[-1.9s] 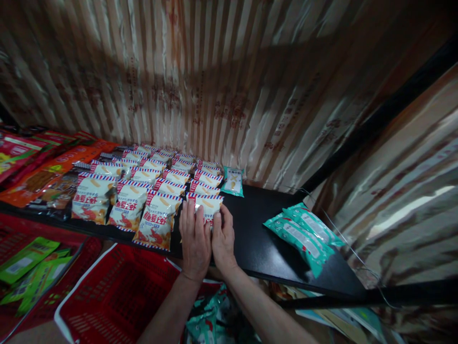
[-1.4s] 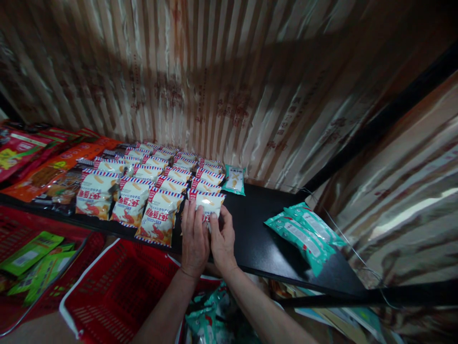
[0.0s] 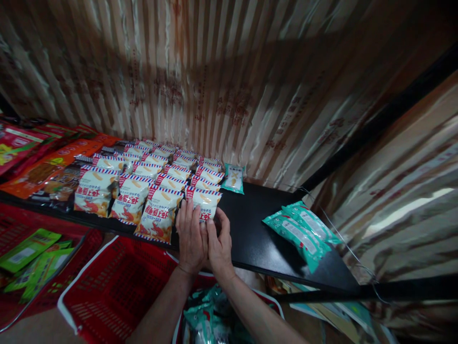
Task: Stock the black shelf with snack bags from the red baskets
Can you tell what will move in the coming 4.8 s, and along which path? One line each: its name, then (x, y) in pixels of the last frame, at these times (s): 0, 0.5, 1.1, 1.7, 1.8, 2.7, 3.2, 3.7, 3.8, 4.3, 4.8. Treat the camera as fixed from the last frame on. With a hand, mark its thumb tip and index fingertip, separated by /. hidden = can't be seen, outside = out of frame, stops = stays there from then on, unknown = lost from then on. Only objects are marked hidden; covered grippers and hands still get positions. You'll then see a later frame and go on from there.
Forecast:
teal snack bag: (296, 236) (296, 236) (296, 236) (296, 236) (296, 236) (296, 236) (296, 236) (296, 236) (296, 236) (292, 236) (290, 244)
left hand: (204, 224)/(200, 206) (204, 226)/(200, 207) (201, 226)/(199, 208) (201, 230)/(197, 211) (202, 231)/(198, 212) (239, 278)/(250, 259) (215, 316)/(218, 315) (231, 330)/(231, 318) (253, 337)/(254, 329) (290, 305)/(295, 309) (282, 250)/(275, 242)
right hand: (212, 220)/(217, 211) (217, 226)/(221, 214) (211, 232)/(214, 220) (213, 233)/(216, 219) (214, 233)/(218, 220) (242, 270)/(242, 249) (254, 329)/(244, 319) (293, 298)/(284, 280) (306, 273)/(309, 254) (309, 257)/(305, 240) (315, 280)/(316, 263)

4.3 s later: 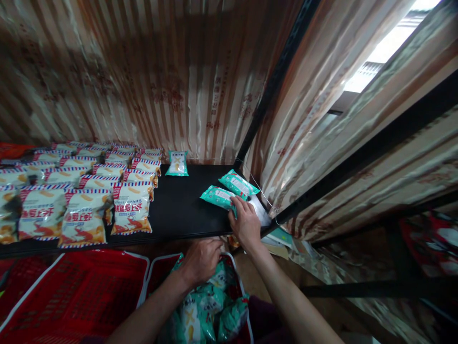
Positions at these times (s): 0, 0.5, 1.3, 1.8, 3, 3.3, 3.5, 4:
teal snack bag: (223, 199) (211, 205) (202, 214) (205, 215) (214, 216) (218, 215) (214, 214) (208, 207)
left hand: (218, 250)/(224, 252) (201, 211)/(202, 207) (195, 205)/(194, 206) (200, 218)/(195, 207) (211, 230)/(205, 215) (212, 230)/(210, 224) (208, 227)/(207, 222) (205, 229)/(202, 218)
right hand: (233, 210)/(231, 198) (227, 225)/(223, 213) (221, 232)/(223, 217) (217, 230)/(213, 223) (223, 219)/(218, 216) (226, 216)/(221, 214) (224, 218)/(221, 207) (217, 225)/(221, 206)

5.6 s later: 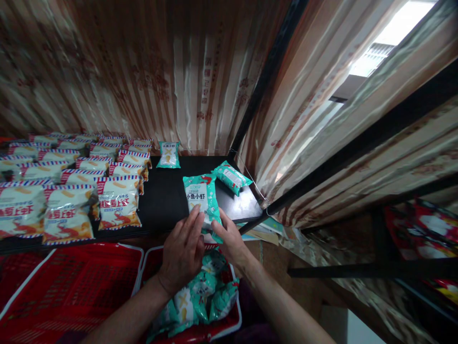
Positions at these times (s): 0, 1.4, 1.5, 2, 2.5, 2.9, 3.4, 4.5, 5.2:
teal snack bag: (201, 203) (187, 222) (187, 222) (194, 216) (190, 213) (192, 214) (189, 208) (190, 206) (192, 202)
left hand: (199, 238)/(205, 214) (175, 206)/(174, 218) (174, 205)/(175, 216) (191, 216)/(190, 206) (187, 214)/(186, 208) (186, 212)/(187, 206) (186, 211)/(181, 203) stops
right hand: (213, 221)/(204, 208) (197, 237)/(193, 224) (198, 237)/(193, 223) (201, 231)/(197, 218) (201, 227)/(197, 216) (200, 225)/(197, 214) (198, 227)/(196, 229) (196, 230)/(196, 233) (199, 225)/(196, 229)

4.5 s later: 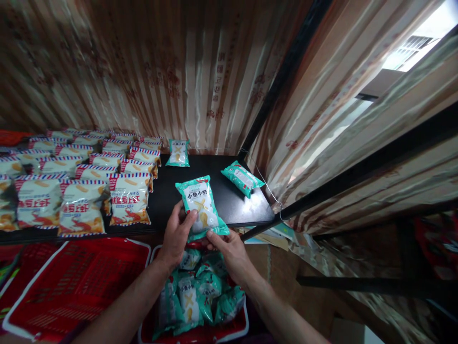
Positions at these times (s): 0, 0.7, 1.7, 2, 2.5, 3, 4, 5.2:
teal snack bag: (200, 206) (203, 203) (193, 198) (192, 189) (180, 158) (177, 156) (175, 158) (177, 164)
left hand: (196, 210)/(190, 200) (195, 209)/(191, 200) (190, 208)/(182, 195) (188, 200)/(183, 186) (174, 172)/(174, 164) (171, 171)/(172, 162) (173, 174)/(171, 162) (201, 187)/(208, 181)
right hand: (207, 232)/(206, 235) (210, 228)/(206, 231) (209, 217)/(211, 204) (200, 208)/(207, 192) (187, 176)/(193, 165) (183, 172)/(187, 161) (186, 174)/(186, 165) (230, 179)/(237, 164)

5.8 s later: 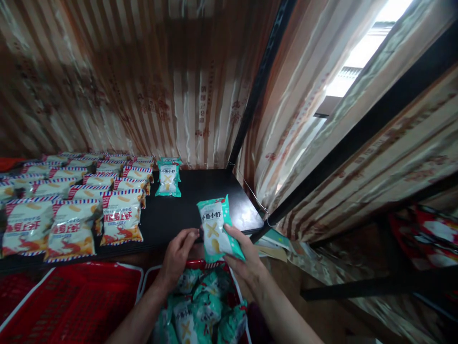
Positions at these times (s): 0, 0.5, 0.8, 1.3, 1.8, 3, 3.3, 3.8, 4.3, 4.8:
teal snack bag: (217, 228) (196, 244) (199, 246) (201, 246) (206, 241) (192, 222) stops
left hand: (195, 231)/(199, 232) (186, 225)/(187, 227) (193, 227)/(193, 227) (192, 228)/(195, 227) (200, 238)/(202, 228) (190, 223)/(189, 218) stops
right hand: (224, 225)/(214, 217) (209, 241)/(198, 232) (217, 224)/(209, 221) (210, 223)/(210, 224) (216, 216)/(216, 219) (205, 234)/(202, 226) (202, 238)/(206, 238) (204, 235)/(209, 237) stops

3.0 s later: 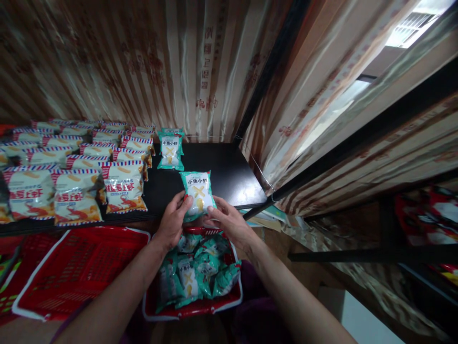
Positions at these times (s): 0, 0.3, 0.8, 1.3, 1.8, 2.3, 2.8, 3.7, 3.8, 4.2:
teal snack bag: (198, 195) (199, 194) (199, 195) (199, 195) (198, 194) (199, 192) (201, 188) (197, 201) (201, 207) (205, 219)
left hand: (195, 196)/(194, 191) (196, 196)/(194, 189) (196, 197)/(195, 190) (197, 198)/(194, 188) (195, 197)/(192, 189) (194, 196)/(191, 186) (194, 199)/(192, 187) (192, 200)/(195, 196) (197, 206)/(199, 199) (204, 220)/(206, 210)
right hand: (210, 207)/(207, 199) (207, 210)/(210, 210) (209, 208)/(213, 210) (209, 207)/(216, 211) (208, 208)/(214, 212) (210, 207)/(216, 209) (212, 217)/(205, 219) (217, 202)/(217, 194) (221, 197)/(222, 189) (217, 201)/(215, 199)

